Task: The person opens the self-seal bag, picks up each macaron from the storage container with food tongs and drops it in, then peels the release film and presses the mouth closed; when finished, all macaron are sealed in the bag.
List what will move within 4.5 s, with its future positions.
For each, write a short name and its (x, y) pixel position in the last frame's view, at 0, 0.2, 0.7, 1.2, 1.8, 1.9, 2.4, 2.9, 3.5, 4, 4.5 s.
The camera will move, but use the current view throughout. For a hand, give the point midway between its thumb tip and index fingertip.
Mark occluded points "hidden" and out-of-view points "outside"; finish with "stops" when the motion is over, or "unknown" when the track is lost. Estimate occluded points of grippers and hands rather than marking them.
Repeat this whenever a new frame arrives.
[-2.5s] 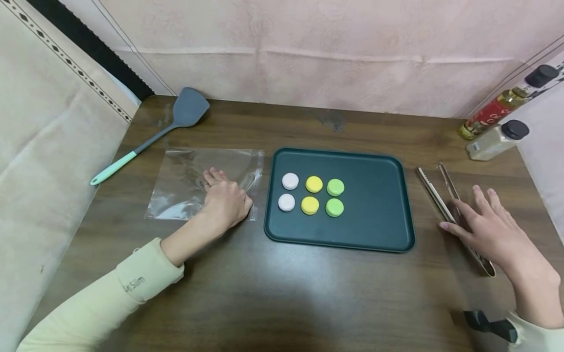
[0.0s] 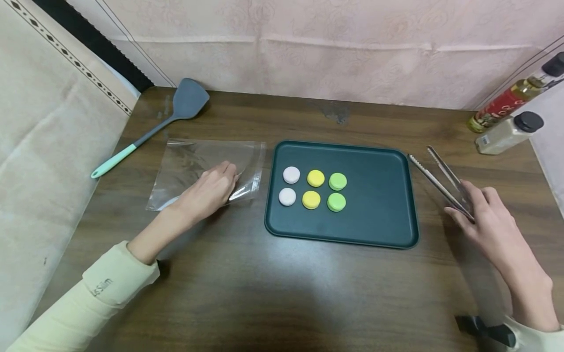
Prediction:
metal food tongs: (446, 186) (432, 184) (397, 196) (388, 197) (381, 198) (382, 196) (372, 182) (310, 174) (284, 174) (267, 173) (248, 169)
green macaron: (337, 181) (337, 181) (337, 181) (337, 181) (337, 181) (339, 179) (326, 166) (268, 168) (243, 172) (230, 170) (208, 165)
right hand: (453, 194) (438, 194) (405, 206) (397, 204) (389, 203) (390, 201) (380, 190) (324, 179) (295, 178) (274, 175) (258, 171)

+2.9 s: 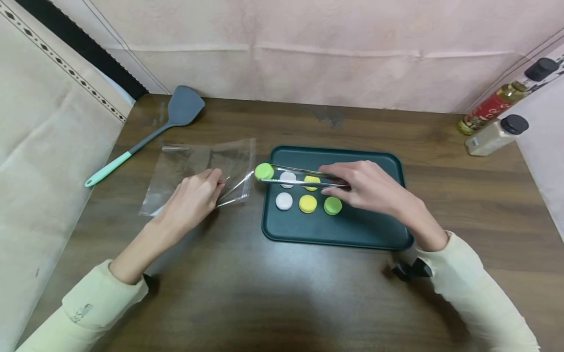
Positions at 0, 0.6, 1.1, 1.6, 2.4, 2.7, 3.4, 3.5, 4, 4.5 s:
metal food tongs: (307, 178) (281, 178) (264, 177) (246, 174) (230, 174) (227, 173) (246, 171) (257, 172) (310, 182) (380, 200)
green macaron: (264, 172) (240, 177) (226, 175) (205, 170) (190, 170) stops
left hand: (218, 184) (221, 186) (221, 184) (226, 185) (232, 189) (228, 191) stops
right hand: (320, 183) (291, 182) (270, 179) (254, 175) (237, 174) (235, 174) (249, 174) (260, 176) (324, 188) (388, 207)

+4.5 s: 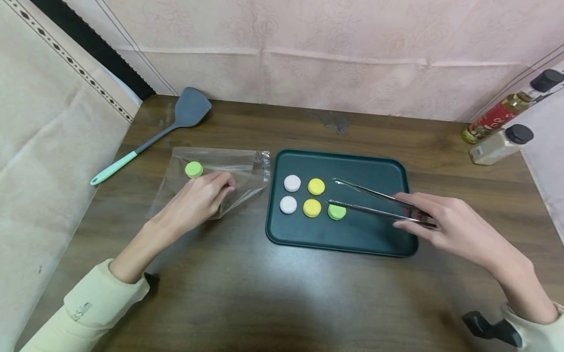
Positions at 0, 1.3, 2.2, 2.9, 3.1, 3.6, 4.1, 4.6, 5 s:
metal food tongs: (384, 205) (382, 224) (352, 204) (299, 187) (294, 188) (284, 191) (259, 193) (240, 191) (233, 188)
green macaron: (337, 210) (337, 210) (306, 194) (257, 180) (254, 181) (245, 188) hidden hidden hidden
right hand: (392, 213) (390, 229) (362, 209) (307, 192) (303, 191) (293, 195) (264, 195) (249, 191) (240, 188)

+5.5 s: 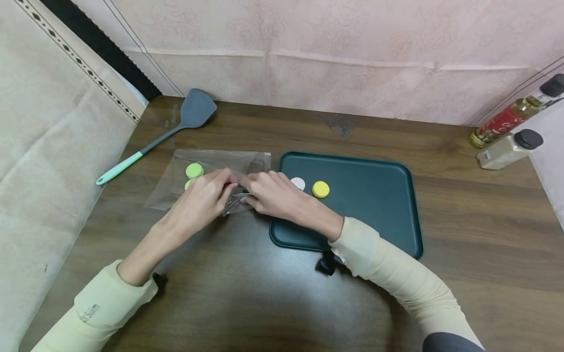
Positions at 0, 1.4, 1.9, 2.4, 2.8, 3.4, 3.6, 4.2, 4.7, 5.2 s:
metal food tongs: (234, 190) (237, 191) (252, 198) (291, 207) (340, 209) (363, 218) (361, 218) (351, 210) (323, 195) (298, 191)
yellow macaron: (316, 212) (316, 212) (316, 212) (316, 212) (316, 212) (316, 212) (316, 209) (307, 202) (280, 187) (258, 185)
right hand: (240, 192) (245, 196) (263, 199) (300, 214) (348, 216) (371, 226) (369, 227) (360, 216) (334, 202) (310, 197)

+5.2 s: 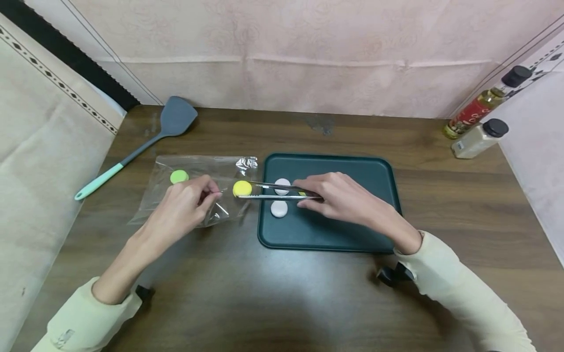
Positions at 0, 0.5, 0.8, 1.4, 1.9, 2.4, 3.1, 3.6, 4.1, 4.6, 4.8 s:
metal food tongs: (282, 192) (262, 194) (248, 195) (235, 195) (232, 196) (236, 201) (318, 192) (346, 197) (347, 197) (336, 195) (323, 191)
yellow macaron: (242, 189) (224, 193) hidden hidden hidden hidden hidden hidden hidden hidden hidden
yellow macaron: (303, 194) (303, 194) (303, 194) (303, 194) (303, 194) (303, 194) (303, 194) (303, 194) (307, 186) (296, 183) (282, 182)
right hand: (295, 197) (270, 193) (255, 195) (241, 196) (236, 200) (239, 203) (329, 199) (354, 205) (355, 205) (343, 201) (332, 197)

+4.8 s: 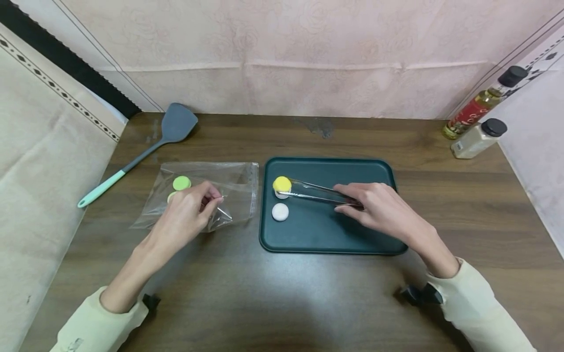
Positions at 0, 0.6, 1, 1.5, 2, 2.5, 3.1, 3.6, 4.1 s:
metal food tongs: (323, 194) (286, 193) (264, 192) (250, 190) (237, 189) (235, 187) (267, 190) (326, 203) (322, 217)
yellow macaron: (282, 185) (248, 189) (227, 190) (214, 186) (201, 184) stops
right hand: (332, 200) (296, 196) (273, 193) (258, 190) (244, 189) (239, 189) (276, 195) (335, 210) (334, 224)

